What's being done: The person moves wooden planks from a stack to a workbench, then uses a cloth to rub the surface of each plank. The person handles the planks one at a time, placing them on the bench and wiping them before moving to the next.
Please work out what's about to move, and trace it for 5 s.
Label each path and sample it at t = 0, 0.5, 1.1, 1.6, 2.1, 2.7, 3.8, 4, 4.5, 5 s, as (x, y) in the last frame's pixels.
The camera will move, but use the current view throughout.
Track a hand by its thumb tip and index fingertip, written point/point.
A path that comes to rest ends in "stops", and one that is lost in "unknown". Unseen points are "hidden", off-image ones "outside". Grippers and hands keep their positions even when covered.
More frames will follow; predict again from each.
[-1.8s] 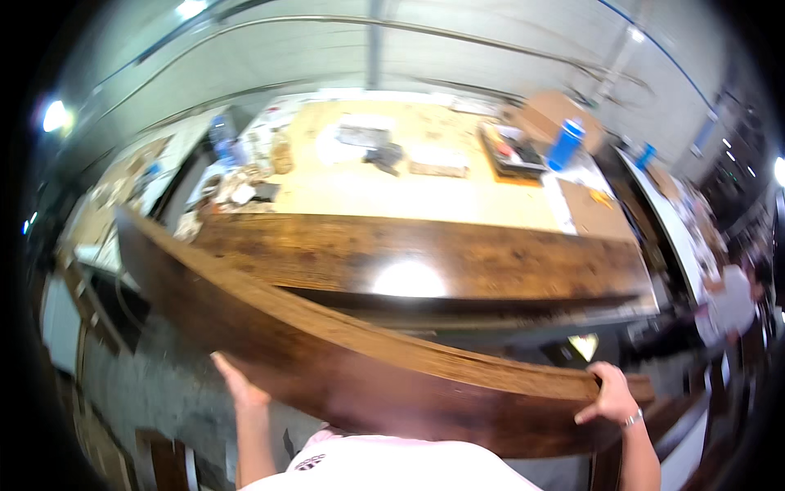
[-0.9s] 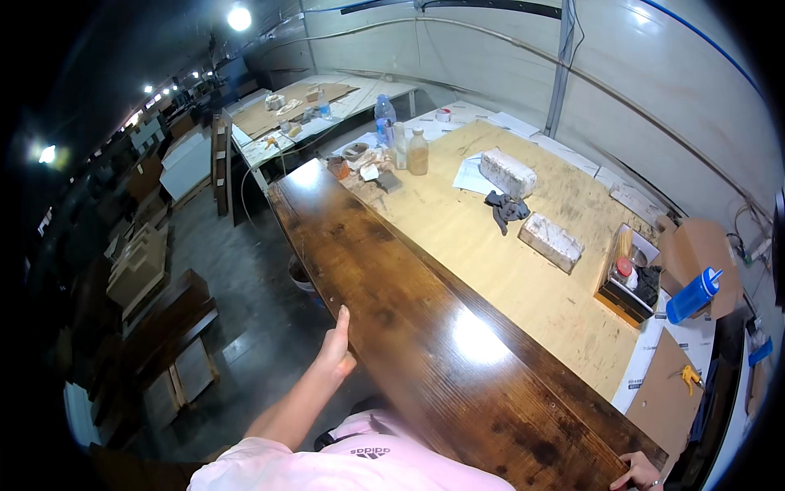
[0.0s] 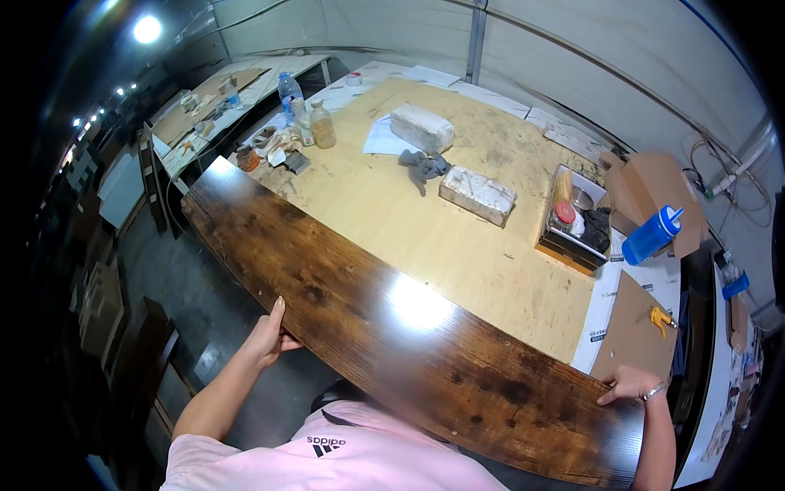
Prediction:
bundle of dark brown wooden planks: (392, 325) (366, 310) (360, 298) (361, 289) (333, 273) (257, 248) (431, 317) (431, 317) (496, 387) (521, 393)
left hand: (280, 297)/(302, 313) (295, 303)/(312, 324) (333, 330)/(353, 346) (334, 330)/(354, 350) (219, 267)/(225, 267) (221, 237)/(211, 236) (295, 255)/(312, 251) (432, 319)/(443, 313) (573, 357)/(554, 346) (572, 379)/(550, 366)
right hand: (609, 397)/(614, 380) (515, 320)/(513, 292) (407, 295)/(419, 291) (417, 297)/(426, 288) (333, 230)/(345, 232) (247, 190)/(261, 187) (487, 412)/(501, 406) outside/(566, 483) (627, 480)/(625, 468) (622, 473)/(623, 458)

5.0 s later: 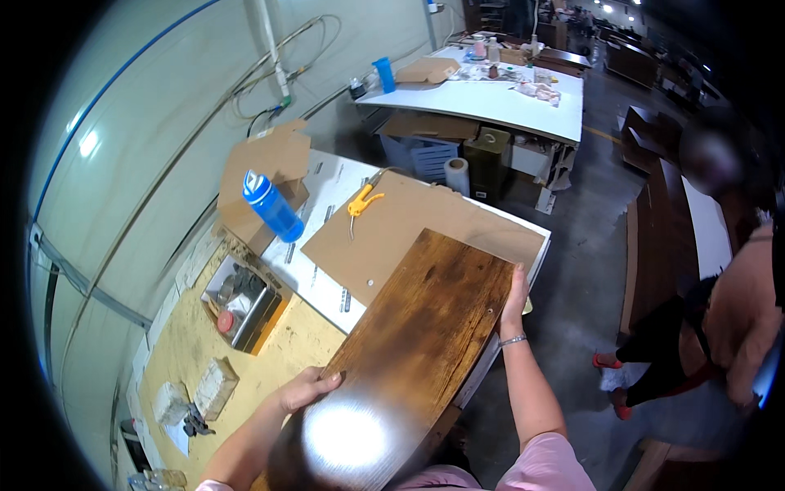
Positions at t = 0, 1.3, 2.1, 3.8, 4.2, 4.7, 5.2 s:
bundle of dark brown wooden planks: (350, 430) (306, 488) outside outside stops
left hand: (342, 376)/(342, 382) outside unknown
right hand: (521, 265)/(504, 261) (490, 260)/(489, 257) (500, 243)/(506, 243) (261, 403)/(249, 379) outside outside outside

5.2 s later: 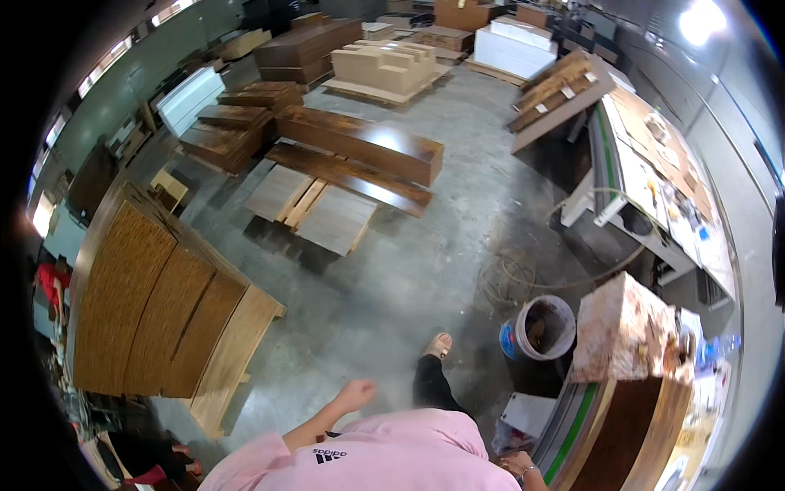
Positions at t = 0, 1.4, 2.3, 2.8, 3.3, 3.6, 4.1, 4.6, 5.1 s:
bundle of dark brown wooden planks: (343, 174) (343, 174) (344, 174) (355, 153) (393, 121) (415, 124) (418, 340) (431, 485) outside
left hand: (373, 390)/(372, 390) (344, 232)/(345, 237) (323, 188)/(326, 196) (331, 173)/(333, 185) unknown
right hand: (501, 464)/(505, 461) (432, 215)/(430, 218) (439, 201)/(434, 209) (464, 180)/(463, 194) (558, 176)/(557, 195) (555, 237)/(545, 264) outside unknown

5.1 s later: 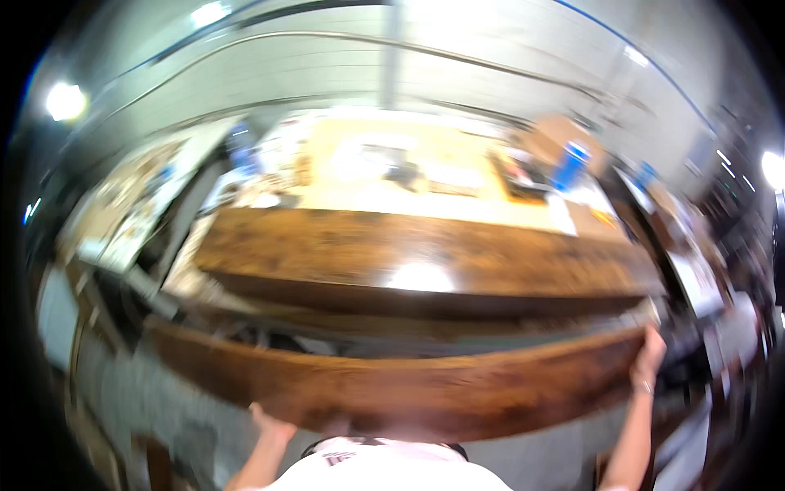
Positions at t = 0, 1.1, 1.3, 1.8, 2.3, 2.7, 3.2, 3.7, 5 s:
bundle of dark brown wooden planks: (399, 395) (530, 277) (540, 258) (594, 260) (541, 256) (502, 261) (375, 260) (346, 246) (303, 234)
left hand: (253, 401)/(280, 388) (461, 311)/(456, 305) (462, 295)/(460, 297) (433, 294)/(438, 318) (455, 289)/(454, 306) (451, 302)/(456, 316) (302, 282)/(275, 279) (298, 246)/(276, 235) (226, 272)/(216, 273)
right hand: (650, 328)/(641, 332) (675, 261)/(670, 266) (677, 263)/(671, 267) (659, 257)/(661, 268) (640, 231)/(645, 235) (545, 192)/(544, 193) (373, 207)/(380, 209) (320, 205)/(333, 215) unknown

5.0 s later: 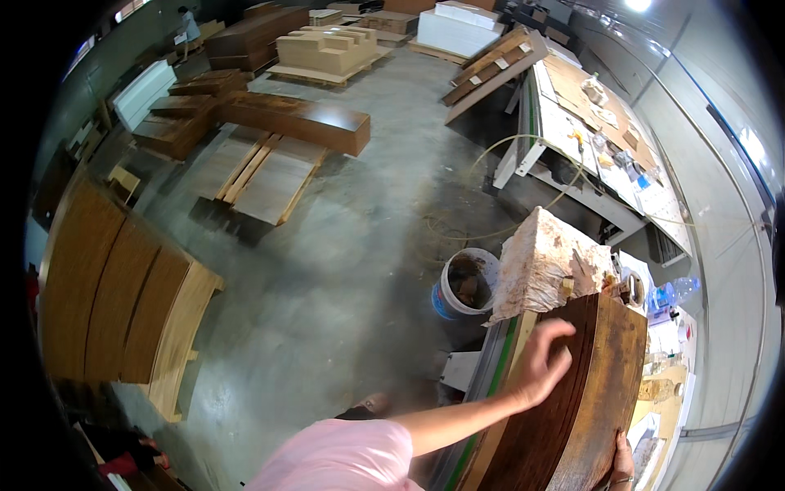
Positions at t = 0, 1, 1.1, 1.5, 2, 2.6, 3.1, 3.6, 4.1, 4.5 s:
left hand: (566, 353)/(564, 329) (553, 333)/(537, 306) (516, 345)/(502, 319) (301, 352)/(295, 353) (399, 311)/(394, 308) (541, 323)/(549, 300) (568, 329)/(585, 304) (563, 338)/(578, 317) (568, 342)/(583, 322) (566, 342)/(581, 326)

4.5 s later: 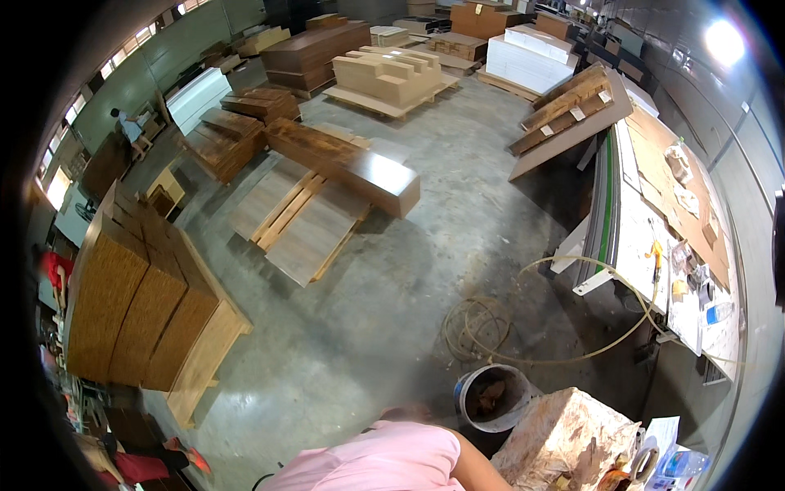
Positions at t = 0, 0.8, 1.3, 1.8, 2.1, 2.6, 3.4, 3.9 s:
left hand: outside outside outside outside outside outside outside (619, 486)/(614, 484)

